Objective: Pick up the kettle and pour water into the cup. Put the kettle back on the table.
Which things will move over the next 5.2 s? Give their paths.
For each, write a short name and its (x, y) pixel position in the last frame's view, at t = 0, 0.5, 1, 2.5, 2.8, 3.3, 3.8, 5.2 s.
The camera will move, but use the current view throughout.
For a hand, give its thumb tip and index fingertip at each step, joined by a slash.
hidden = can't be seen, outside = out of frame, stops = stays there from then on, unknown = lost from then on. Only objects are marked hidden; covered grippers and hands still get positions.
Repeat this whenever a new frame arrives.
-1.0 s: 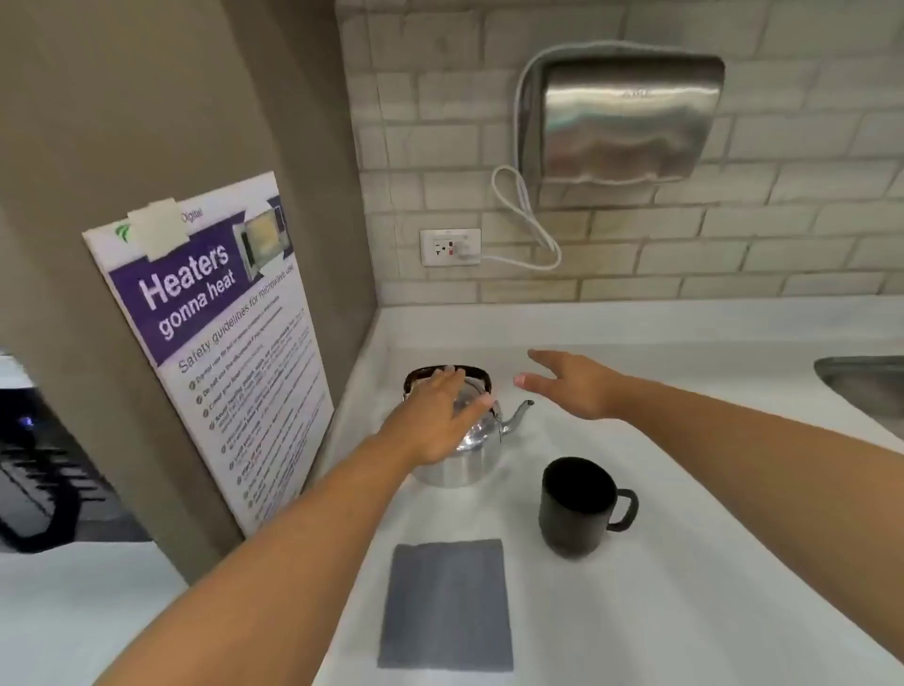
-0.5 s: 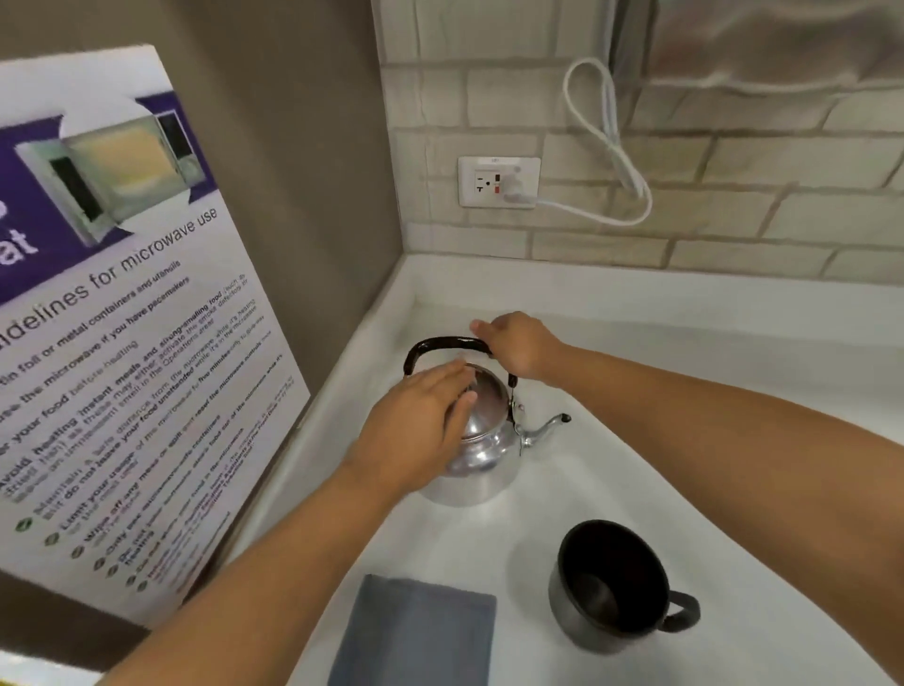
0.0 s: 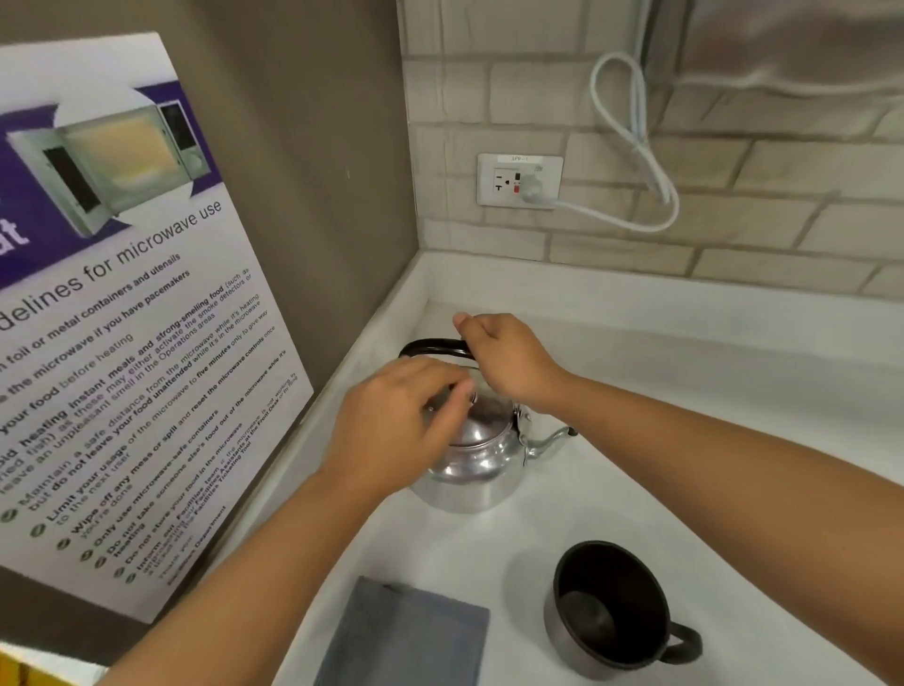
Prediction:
silver kettle with black handle: (472, 447) (437, 429) (413, 526) (438, 510) (432, 494) (425, 476) (431, 495) (458, 413)
left hand: (466, 382)/(468, 376) (387, 271)/(382, 335) (384, 353)/(343, 408) (521, 346)/(476, 397) (533, 335)/(483, 384) (550, 313)/(500, 365) (531, 336)/(485, 383) (423, 308)/(410, 337)
right hand: (457, 310)/(487, 352) (454, 249)/(457, 312) (685, 525)/(669, 577) (660, 545)/(684, 616) (661, 546)/(685, 626) (660, 546)/(684, 625) (663, 549)/(689, 625) (493, 319)/(502, 353)

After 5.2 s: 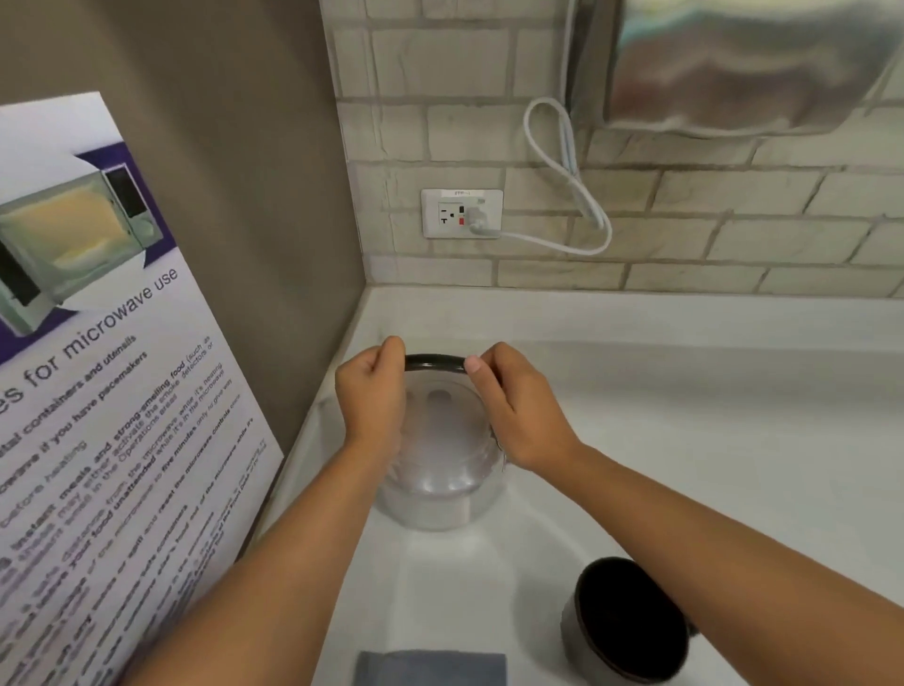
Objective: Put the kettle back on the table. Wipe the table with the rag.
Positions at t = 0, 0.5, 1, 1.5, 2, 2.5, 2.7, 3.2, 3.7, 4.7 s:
gray square rag: (431, 670) (431, 670) (431, 670) (431, 670) (436, 615) (445, 608) outside outside (727, 550) outside
left hand: (394, 350)/(387, 383) (398, 322)/(391, 381) (426, 345)/(395, 382) (453, 457)/(424, 492) (487, 636)/(471, 568) (511, 633)/(480, 568) outside outside (536, 608)/(505, 546) (536, 614)/(510, 552)
right hand: (473, 356)/(482, 387) (468, 350)/(488, 380) (463, 357)/(485, 389) (567, 399)/(577, 419) (716, 681)/(711, 616) (718, 684)/(713, 613) outside/(715, 618) outside/(811, 682) (716, 585)/(700, 524) outside

